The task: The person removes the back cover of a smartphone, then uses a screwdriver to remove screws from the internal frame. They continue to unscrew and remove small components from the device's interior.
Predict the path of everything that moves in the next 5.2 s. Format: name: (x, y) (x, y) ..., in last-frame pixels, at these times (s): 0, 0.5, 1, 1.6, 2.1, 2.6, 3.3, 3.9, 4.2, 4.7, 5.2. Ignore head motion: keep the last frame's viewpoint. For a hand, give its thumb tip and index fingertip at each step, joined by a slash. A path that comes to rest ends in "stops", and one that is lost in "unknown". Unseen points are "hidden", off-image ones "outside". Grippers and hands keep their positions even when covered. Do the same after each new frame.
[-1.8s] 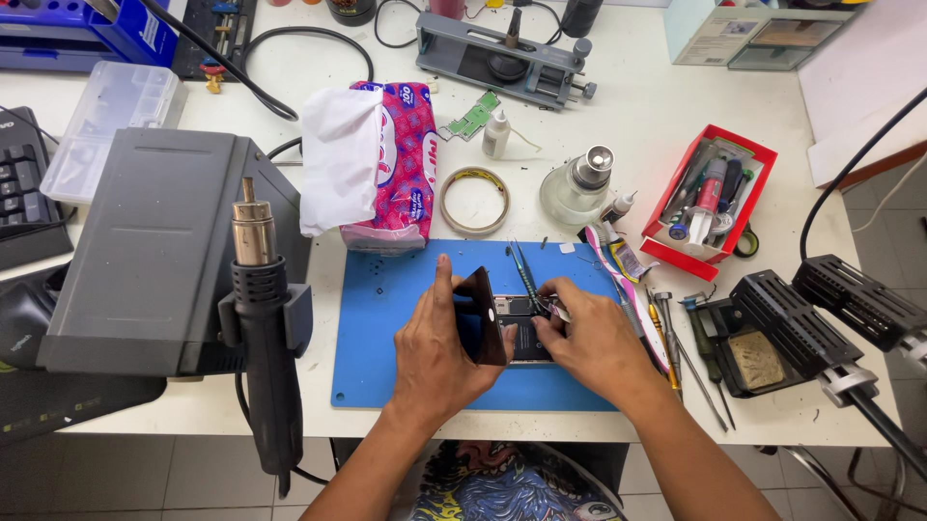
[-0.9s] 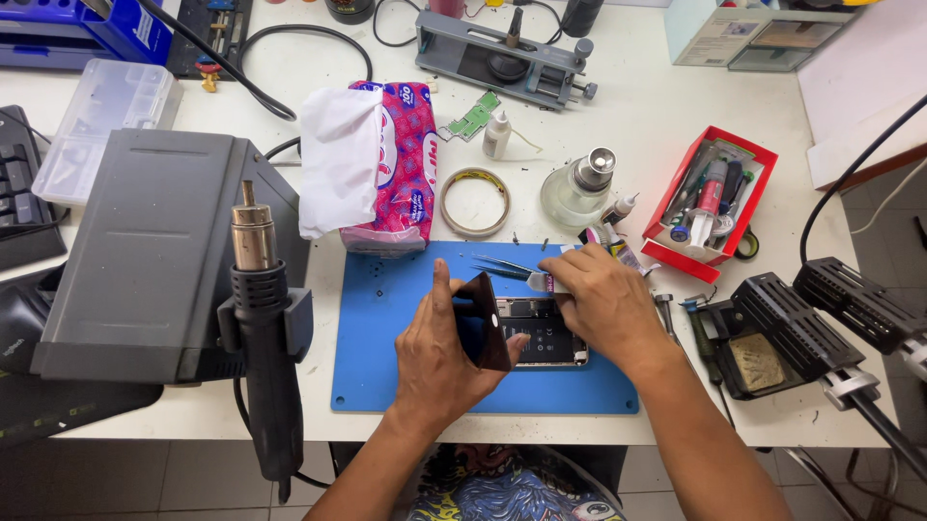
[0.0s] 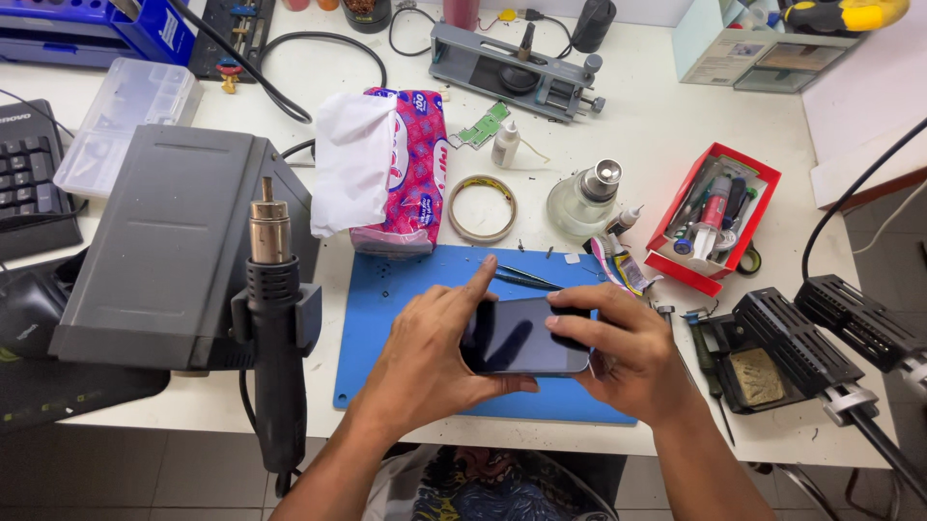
black phone screen panel: (524, 337) (454, 276) (391, 320) (375, 332) stops
flat white metal pry tool: (541, 257) (534, 234) (434, 248) (407, 257) (535, 308) (554, 331) (521, 280) (524, 264) (547, 270) stops
left hand: (533, 391)/(495, 255) (449, 364)/(435, 331) (470, 355)/(461, 323) (456, 354)/(446, 344) (472, 351)/(465, 324) (481, 341)/(472, 299) (500, 384)/(484, 303) (500, 383)/(493, 302) (524, 356)/(510, 304) (499, 338)/(476, 276) (618, 371)/(625, 328)
right hand: (568, 362)/(549, 327) (499, 244)/(496, 227) (410, 262)/(402, 260) (405, 275)/(399, 267) (517, 330)/(517, 297) (548, 376)/(545, 307) (535, 295)/(515, 274) (533, 294)/(526, 265) (531, 328)/(529, 298) (547, 389)/(551, 329) (663, 347)/(658, 339)

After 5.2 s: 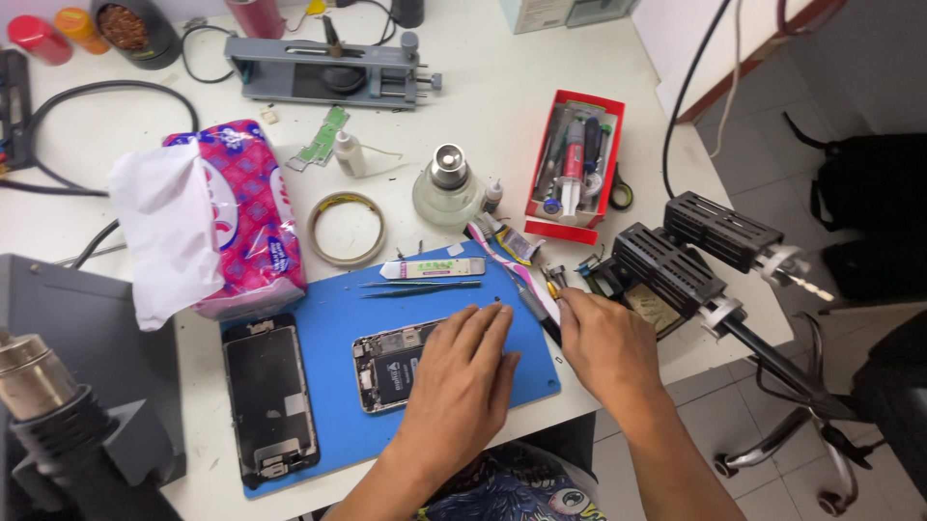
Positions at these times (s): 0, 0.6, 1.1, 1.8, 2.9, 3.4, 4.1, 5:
yellow precision screwdriver: (552, 287) (551, 285) (586, 295) (482, 319) (388, 366) (433, 311) (441, 283) (406, 382)
left hand: (515, 356)/(510, 310) (536, 370)/(555, 307) (562, 357)/(576, 292) (442, 333)/(427, 291) (382, 356)/(387, 348) (374, 339)/(382, 323) (391, 335)/(385, 302) (352, 327)/(377, 337)
right hand: (563, 307)/(560, 298) (554, 300)/(560, 302) (585, 302)/(578, 296) (486, 320)/(487, 313) (414, 352)/(417, 344) (452, 306)/(454, 293) (462, 268)/(467, 265) (411, 381)/(394, 360)

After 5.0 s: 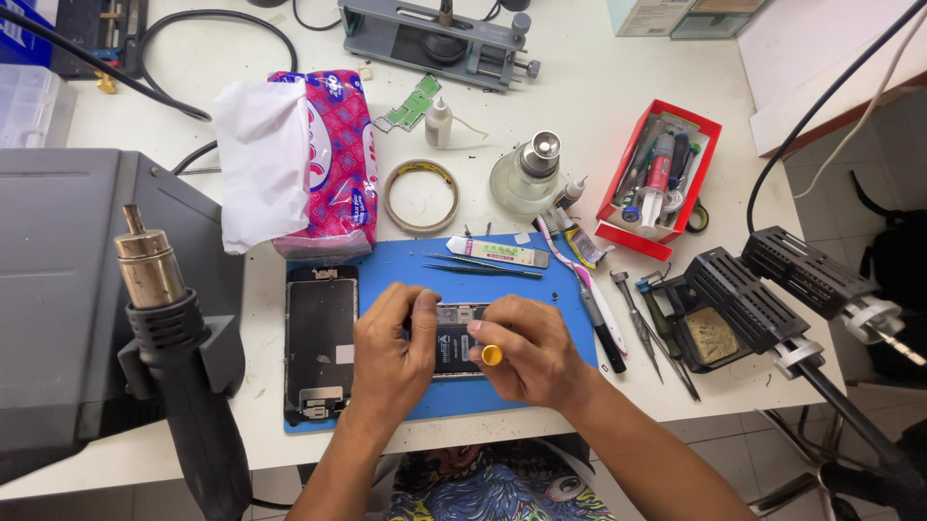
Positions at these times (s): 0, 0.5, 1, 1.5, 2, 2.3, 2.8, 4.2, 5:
yellow precision screwdriver: (490, 352) (572, 263) (539, 268) (544, 267) (554, 270) (572, 261) (552, 267) (554, 269) (513, 272)
left hand: (422, 291)/(440, 306) (481, 356)/(456, 301) (482, 375)/(450, 301) (513, 369)/(493, 316) (516, 367)/(492, 320) (517, 365)/(493, 317) (517, 366)/(486, 323) (479, 349)/(476, 316) (471, 357)/(437, 298)
right hand: (477, 354)/(463, 330) (560, 263)/(617, 203) (516, 280)/(540, 237) (527, 272)/(556, 230) (541, 266)/(576, 225) (565, 254)/(599, 214) (544, 259)/(575, 219) (548, 258)/(577, 219) (500, 276)/(525, 223)

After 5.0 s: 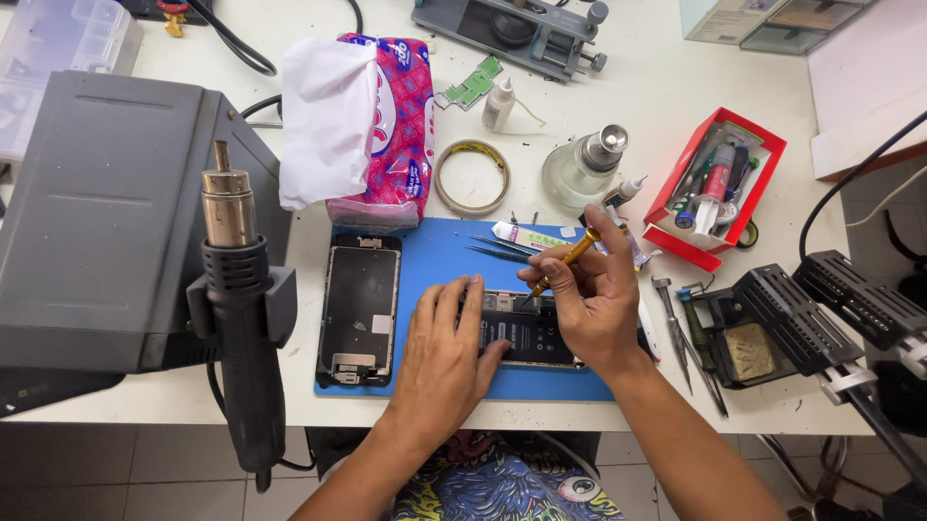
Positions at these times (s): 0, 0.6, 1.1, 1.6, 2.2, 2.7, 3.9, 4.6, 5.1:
yellow precision screwdriver: (563, 262) (589, 268) (585, 268) (581, 272) (573, 287) (574, 293) (575, 285) stops
left hand: (503, 342)/(480, 279) (517, 379)/(489, 278) (520, 379)/(480, 272) (508, 364)/(470, 265) (462, 324)/(453, 259) (447, 303)/(437, 252) (439, 297)/(469, 269) (523, 371)/(494, 285) (522, 370)/(491, 280)
right hand: (550, 264)/(583, 214) (577, 265)/(609, 228) (564, 270)/(593, 233) (560, 275)/(591, 241) (551, 292)/(576, 266) (557, 295)/(577, 279) (562, 290)/(579, 254) (573, 292)/(587, 263) (577, 292)/(578, 269)

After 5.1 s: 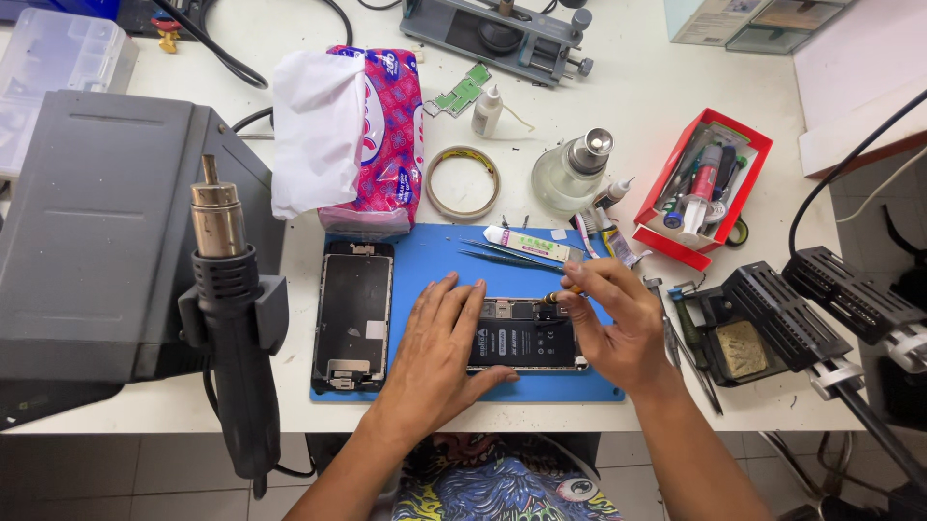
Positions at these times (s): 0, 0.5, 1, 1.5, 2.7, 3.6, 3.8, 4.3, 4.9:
yellow precision screwdriver: (571, 291) (563, 291) (581, 289) (599, 284) (609, 312) (580, 337) (572, 337) stops
left hand: (517, 372)/(483, 284) (517, 372)/(490, 292) (517, 364)/(490, 292) (529, 318)/(528, 318) (535, 369)/(529, 290) (545, 359)/(547, 296) (543, 361)/(546, 296) (508, 332)/(533, 284) (520, 331)/(537, 299)
right hand: (567, 294)/(567, 271) (566, 298)/(560, 272) (575, 292)/(582, 263) (608, 275)/(633, 234) (606, 300)/(621, 276) (580, 334)/(573, 321) (570, 336)/(563, 319) (579, 348)/(568, 332) (576, 348)/(574, 330)

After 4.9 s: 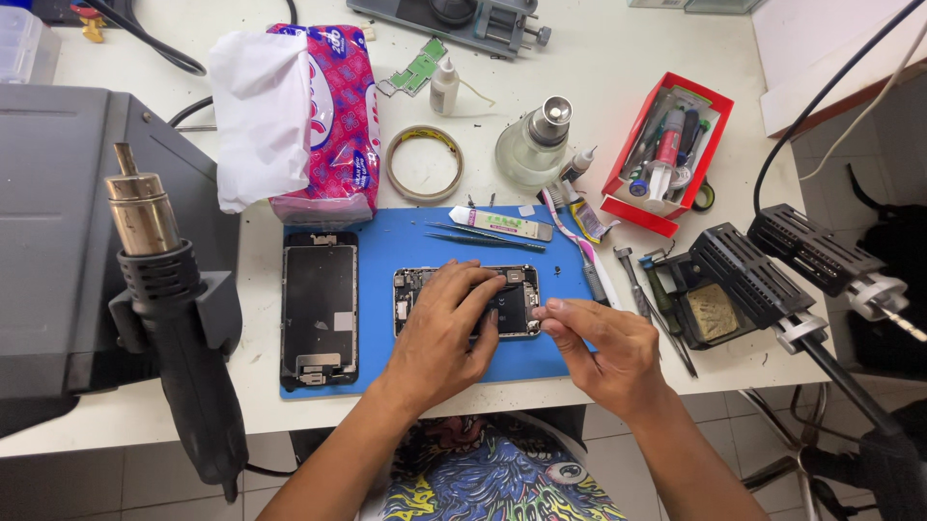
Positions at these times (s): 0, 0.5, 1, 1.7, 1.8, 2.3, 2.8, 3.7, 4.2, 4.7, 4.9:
yellow precision screwdriver: (539, 318) (549, 320) (546, 322) (549, 320) (547, 318) (545, 314) (550, 317) (558, 331) (550, 333) (548, 333) (543, 323)
left hand: (492, 313)/(507, 279) (497, 314)/(508, 280) (499, 314)/(511, 279) (499, 314)/(511, 279) (499, 314)/(510, 280) (498, 314)/(509, 280) (503, 325)/(511, 282) (474, 341)/(449, 276) stops
right hand: (547, 325)/(542, 307) (552, 328)/(540, 312) (555, 328)/(534, 315) (561, 328)/(541, 308) (559, 328)/(538, 310) (556, 325)/(536, 298) (560, 323)/(543, 303) (557, 336)/(560, 303) (554, 353)/(547, 331) (550, 352)/(545, 327) (547, 342)/(544, 311)

